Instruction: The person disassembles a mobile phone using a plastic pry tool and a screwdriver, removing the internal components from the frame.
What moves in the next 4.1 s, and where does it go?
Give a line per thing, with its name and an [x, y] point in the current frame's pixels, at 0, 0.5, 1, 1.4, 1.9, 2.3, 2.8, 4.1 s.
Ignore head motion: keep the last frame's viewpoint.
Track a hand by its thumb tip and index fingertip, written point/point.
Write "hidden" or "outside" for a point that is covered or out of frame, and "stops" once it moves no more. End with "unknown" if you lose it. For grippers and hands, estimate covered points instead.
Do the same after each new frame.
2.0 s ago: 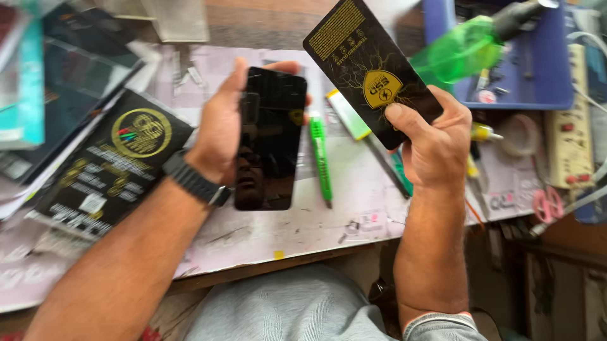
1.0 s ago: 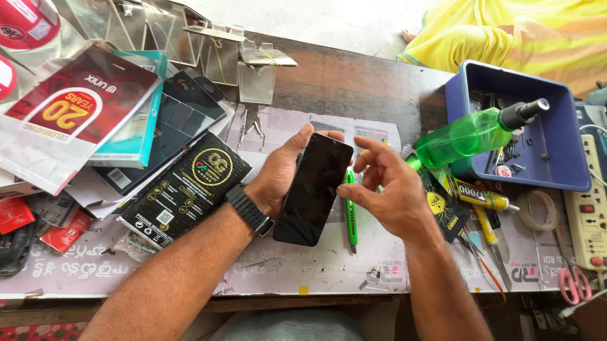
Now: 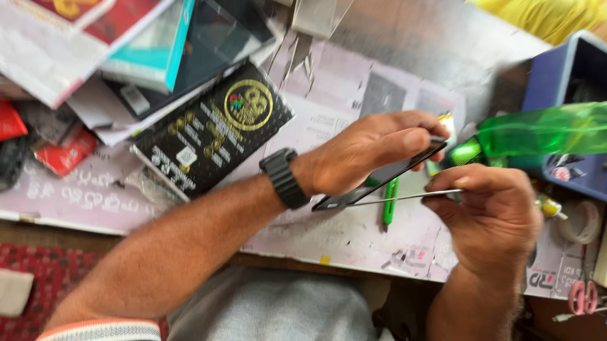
black smartphone with open back: [381, 176] [395, 190] [403, 193] [380, 158] [381, 157] [381, 156] [381, 156] [387, 132]
left hand: [420, 138]/[443, 141] [412, 196]/[453, 156] [413, 201]/[451, 153] [385, 91]/[418, 101] [372, 68]/[417, 101] [372, 65]/[417, 98] [387, 79]/[423, 116] [396, 109]/[414, 101]
right hand: [428, 205]/[464, 187] [434, 216]/[456, 219] [433, 239]/[450, 236] [432, 221]/[459, 205] [437, 217]/[468, 194] [439, 213]/[472, 187] [434, 188]/[459, 153] [442, 198]/[464, 156]

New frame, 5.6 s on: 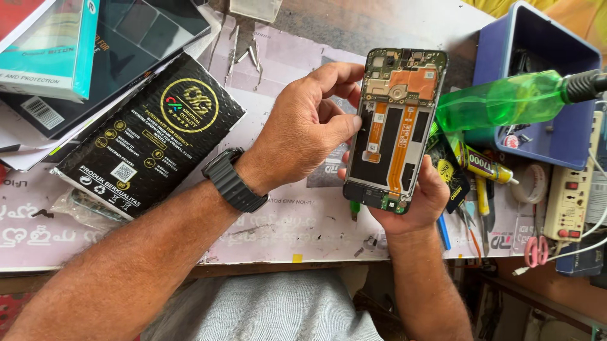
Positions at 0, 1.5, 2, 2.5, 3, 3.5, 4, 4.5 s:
black smartphone with open back: [395, 131] [396, 135] [368, 139] [363, 137] [350, 138] [351, 138] stops
left hand: [355, 121]/[369, 70] [354, 125]/[369, 76] [353, 131]/[347, 86] [351, 128]/[355, 118] [342, 127]/[353, 111] [341, 128]/[351, 112] [344, 128]/[355, 112] [350, 131]/[364, 112]
right hand: [434, 161]/[382, 132] [428, 169]/[380, 137] [411, 150]/[364, 131] [391, 155]/[361, 124] [375, 187]/[373, 172] [370, 194]/[381, 169] [367, 180]/[362, 152] [366, 175]/[356, 154]

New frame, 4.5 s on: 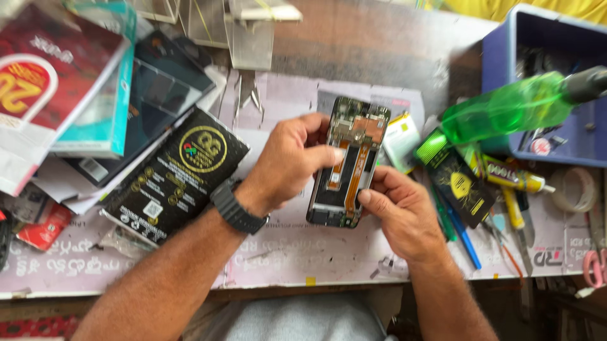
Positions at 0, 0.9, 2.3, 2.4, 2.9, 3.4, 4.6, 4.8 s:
black smartphone with open back: [348, 162] [346, 166] [344, 167] [344, 168] [346, 162] [323, 150] [340, 177] [342, 179]
left hand: [339, 156]/[350, 137] [352, 155]/[355, 148] [344, 154]/[339, 157] [344, 154]/[343, 154] [341, 141]/[350, 143] [350, 139]/[349, 126] [339, 158]/[364, 171] [343, 159]/[361, 175]
right hand: [365, 193]/[355, 175] [359, 150]/[365, 139] [363, 160]/[366, 159] [369, 163]/[373, 162] [410, 221]/[412, 202] [314, 202]/[331, 154] [364, 163]/[391, 136] [367, 163]/[392, 138]

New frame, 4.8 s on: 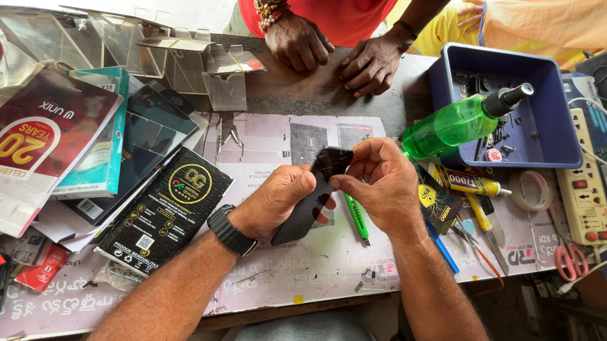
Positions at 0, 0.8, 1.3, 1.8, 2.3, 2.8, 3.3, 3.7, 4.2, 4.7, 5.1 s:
black smartphone with open back: [313, 195] [302, 186] [303, 184] [306, 196] [308, 195] [297, 184] [297, 182] [305, 193] [313, 203] [311, 208] [311, 208]
green utility knife: [357, 214] [357, 214] [347, 202] [427, 197] [407, 188] [376, 221] [353, 222] stops
left hand: [306, 177]/[331, 191] [287, 157]/[324, 168] [300, 160]/[322, 167] [305, 167]/[329, 167] [305, 166]/[328, 166] [270, 142]/[318, 152] [279, 143]/[317, 152] [281, 150]/[332, 162] [307, 189]/[338, 188] [307, 200]/[338, 200] [309, 205]/[340, 192]
right hand: [332, 179]/[351, 155] [406, 179]/[413, 170] [353, 218]/[356, 186] [390, 180]/[396, 170] [382, 175]/[379, 158] [357, 235]/[365, 220] [432, 207]/[443, 197] [404, 201]/[429, 168] [345, 208]/[363, 172] [337, 207]/[355, 175] [335, 207]/[353, 173]

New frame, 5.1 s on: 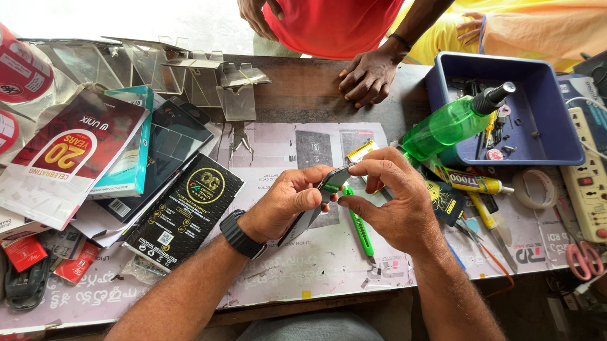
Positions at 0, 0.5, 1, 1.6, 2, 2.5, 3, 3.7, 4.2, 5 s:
black and yellow screen protector card: [439, 197] [439, 197] [439, 197] [439, 197] [413, 176] [418, 178] [418, 178] [421, 177] [421, 177] [419, 186]
flat black pry tool: [400, 207] [400, 207] [400, 207] [400, 207] [400, 207] [400, 207] [400, 207] [395, 206] [393, 204] [415, 225]
left hand: [312, 198]/[344, 190] [324, 198]/[347, 199] [325, 198]/[350, 194] [312, 168]/[337, 192] [301, 157]/[335, 171] [298, 154]/[329, 168] [301, 157]/[331, 169] [300, 156]/[331, 169] [300, 162]/[332, 169] [315, 192]/[335, 172]
right hand: [339, 203]/[353, 171] [337, 211]/[354, 186] [337, 205]/[359, 179] [439, 188]/[443, 172] [414, 189]/[428, 168] [413, 215]/[419, 210] [400, 216]/[399, 198] [410, 226]/[408, 210] [395, 211]/[397, 193] [413, 187]/[425, 164]

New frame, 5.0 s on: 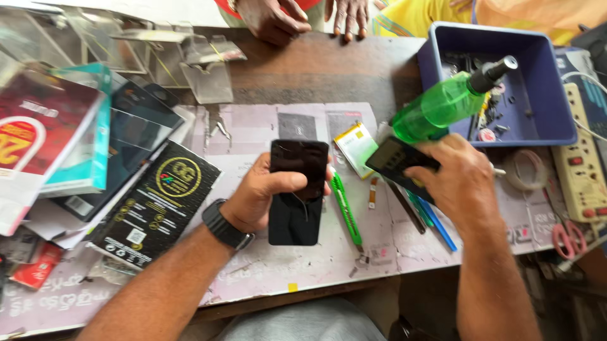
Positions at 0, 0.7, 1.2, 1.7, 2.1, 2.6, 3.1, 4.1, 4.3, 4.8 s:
black smartphone with open back: [297, 192] [306, 201] [305, 195] [325, 182] [323, 177] [313, 180] [313, 186] [290, 176] [282, 180] [285, 175]
black and yellow screen protector card: [413, 170] [392, 203] [379, 181] [379, 181] [379, 181] [379, 181] [379, 181] [379, 181] [379, 181] hidden
yellow-green screwdriver: hidden hidden [427, 181] [427, 181] [427, 181] [427, 181] [427, 181] [379, 172] [385, 101] outside
left hand: [302, 181]/[325, 158] [310, 192]/[332, 170] [289, 159]/[326, 153] [305, 173]/[308, 140] [305, 172]/[303, 139] [288, 148]/[336, 150] [304, 165]/[327, 130] [279, 134]/[314, 133] [275, 136]/[306, 149] [279, 129]/[315, 142]
right hand: [407, 172]/[421, 147] [393, 198]/[395, 174] [306, 226]/[342, 147] [344, 182]/[336, 159] [322, 197]/[327, 153] [318, 201]/[313, 191] [434, 185]/[433, 172] [379, 171]/[379, 160] [380, 93]/[376, 92] outside

